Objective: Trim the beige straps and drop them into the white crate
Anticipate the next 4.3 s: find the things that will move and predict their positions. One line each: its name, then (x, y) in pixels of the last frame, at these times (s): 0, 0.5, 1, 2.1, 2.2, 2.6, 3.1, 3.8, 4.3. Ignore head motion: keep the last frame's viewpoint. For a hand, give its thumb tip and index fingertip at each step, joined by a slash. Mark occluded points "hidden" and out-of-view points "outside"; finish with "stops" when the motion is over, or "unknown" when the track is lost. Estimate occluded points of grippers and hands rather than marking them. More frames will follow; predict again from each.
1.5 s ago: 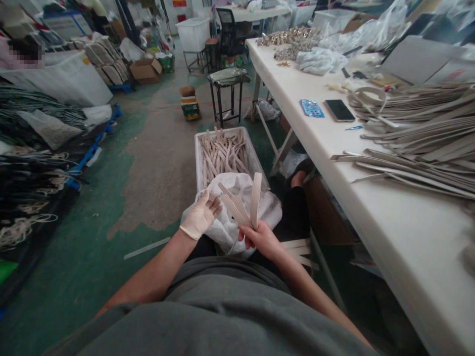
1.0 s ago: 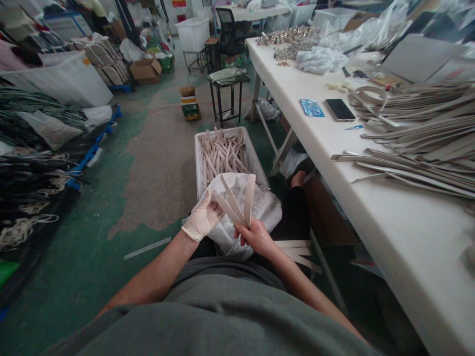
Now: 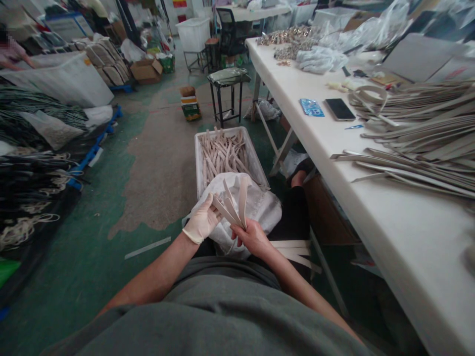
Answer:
bunch of beige straps: (240, 212) (245, 214) (227, 207) (240, 219) (240, 220) (242, 222) (225, 206) (217, 205) (236, 211)
beige strap: (226, 213) (223, 223) (207, 215) (218, 228) (219, 229) (221, 232) (210, 219) (207, 217) (217, 223)
left hand: (213, 193)/(216, 197) (208, 205)/(208, 209) (214, 222)/(217, 224) (202, 215)/(206, 221) (203, 216)/(206, 221) (207, 221)/(206, 223) (211, 219)/(210, 222) (211, 221)/(210, 222) (208, 217)/(205, 218)
right hand: (232, 226)/(235, 232) (231, 231)/(235, 235) (218, 225)/(221, 227) (232, 237)/(226, 230) (232, 239)/(226, 232) (235, 242)/(228, 234) (224, 227)/(219, 223) (223, 226)/(219, 226) (232, 229)/(227, 225)

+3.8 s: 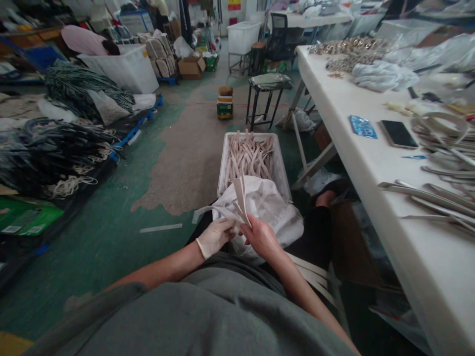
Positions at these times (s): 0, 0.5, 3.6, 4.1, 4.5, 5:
bunch of beige straps: (243, 206) (261, 216) (363, 227) (347, 245) (312, 209) (313, 233)
beige strap: (230, 215) (239, 223) (256, 240) (265, 208) hidden hidden
left hand: (234, 219)/(231, 220) (231, 214)/(228, 215) (247, 217)/(247, 226) (244, 153)/(245, 158) unknown
right hand: (245, 228)/(241, 226) (254, 233)/(249, 227) (336, 220)/(325, 220) (318, 242)/(312, 242) (297, 216)/(295, 215) (296, 233)/(293, 234)

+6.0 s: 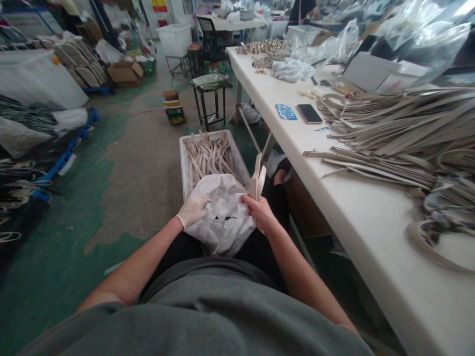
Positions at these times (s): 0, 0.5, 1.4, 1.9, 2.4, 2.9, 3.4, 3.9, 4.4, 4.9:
bunch of beige straps: (257, 188) (244, 186) (234, 203) (233, 209) (229, 218) (254, 220) (258, 222) (217, 205) (220, 214) (223, 222)
beige strap: hidden hidden (222, 190) (217, 208) (225, 221) (229, 228) (224, 214) (164, 209) (193, 231) (204, 234)
left hand: (206, 206)/(211, 202) (232, 205)/(232, 209) (215, 192)/(217, 196) (206, 190)/(206, 195) (214, 201)/(218, 204) (220, 207)/(222, 211) (227, 214)/(231, 218) (157, 205)/(157, 200) (196, 227)/(193, 229) (195, 225)/(193, 225)
right hand: (241, 196)/(241, 201) (234, 198)/(232, 204) (224, 214)/(224, 225) (225, 222)/(226, 224) (231, 218)/(224, 231) (243, 227)/(236, 223) (238, 235)/(242, 243) (203, 232)/(209, 240) unknown

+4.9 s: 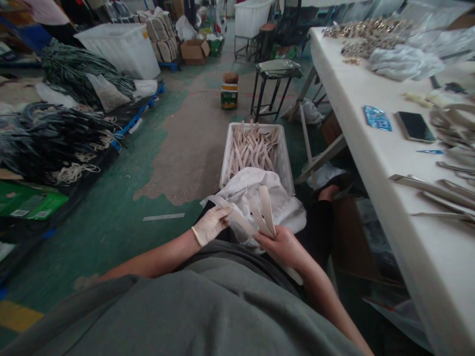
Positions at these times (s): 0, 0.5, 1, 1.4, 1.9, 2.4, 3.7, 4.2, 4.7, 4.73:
bunch of beige straps: (266, 220) (268, 221) (265, 213) (297, 239) (325, 226) (328, 224) (335, 203) (316, 224) stops
beige strap: (243, 223) (246, 221) (247, 219) (244, 227) (240, 240) (267, 230) (281, 140) hidden hidden hidden
left hand: (237, 211)/(234, 211) (239, 210)/(236, 209) (251, 219)/(249, 217) (213, 190)/(222, 192) (250, 209)/(252, 205) (259, 232)/(265, 224) (280, 128)/(271, 123) (257, 209)/(252, 208) stops
right hand: (251, 231)/(259, 242) (257, 235)/(263, 248) (255, 229)/(248, 230) (281, 253)/(273, 256) (306, 231)/(295, 213) (310, 223)/(299, 213) (318, 199)/(317, 194) (302, 222)/(296, 218) stops

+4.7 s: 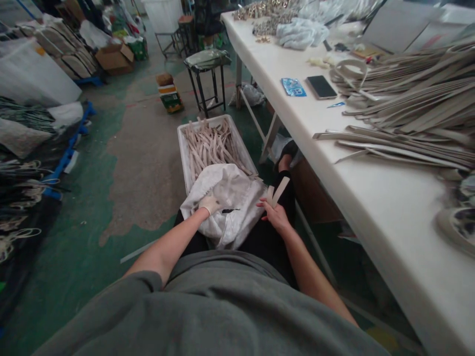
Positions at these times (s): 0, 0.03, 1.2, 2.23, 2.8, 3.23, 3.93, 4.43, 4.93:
bunch of beige straps: (275, 196) (276, 196) (234, 200) (244, 210) (242, 253) (237, 241) (242, 222) (229, 212) (204, 219)
beige strap: hidden hidden hidden (229, 198) (217, 222) (216, 226) (218, 214) (215, 212) (163, 212)
left hand: (225, 203)/(220, 206) (226, 203)/(220, 207) (211, 235)/(209, 223) (198, 207)/(199, 213) (197, 194)/(202, 192) (207, 196)/(207, 198) (192, 190)/(196, 194) (204, 197)/(208, 202) (126, 200)/(132, 198)
right hand: (263, 202)/(259, 200) (263, 202)/(260, 200) (212, 214)/(216, 217) (239, 213)/(230, 216) (243, 260)/(241, 270) (229, 251)/(225, 259) (235, 226)/(237, 236) (223, 219)/(229, 233) (198, 230)/(207, 242)

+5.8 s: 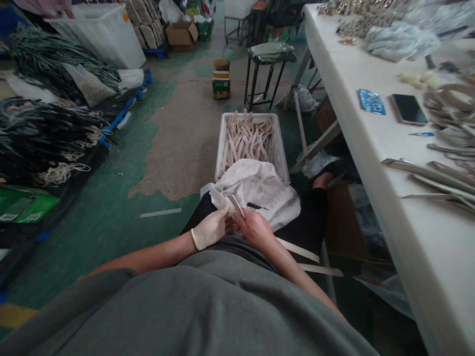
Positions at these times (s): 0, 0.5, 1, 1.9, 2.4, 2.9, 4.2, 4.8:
bunch of beige straps: (239, 207) (242, 209) (248, 211) (266, 219) (264, 221) (278, 225) (376, 225) (353, 257)
beige strap: (226, 205) (230, 207) (232, 212) (239, 211) (244, 214) (247, 229) (285, 222) (289, 209)
left hand: (227, 203)/(235, 208) (223, 199)/(232, 202) (230, 205)/(240, 213) (215, 192)/(218, 191) (231, 204)/(234, 206) unknown
right hand: (238, 214)/(239, 226) (240, 216)/(244, 229) (241, 216)/(245, 229) (259, 223)/(262, 238) (257, 219)/(247, 209) (262, 226)/(265, 239) (337, 213)/(323, 215) (330, 244)/(323, 245)

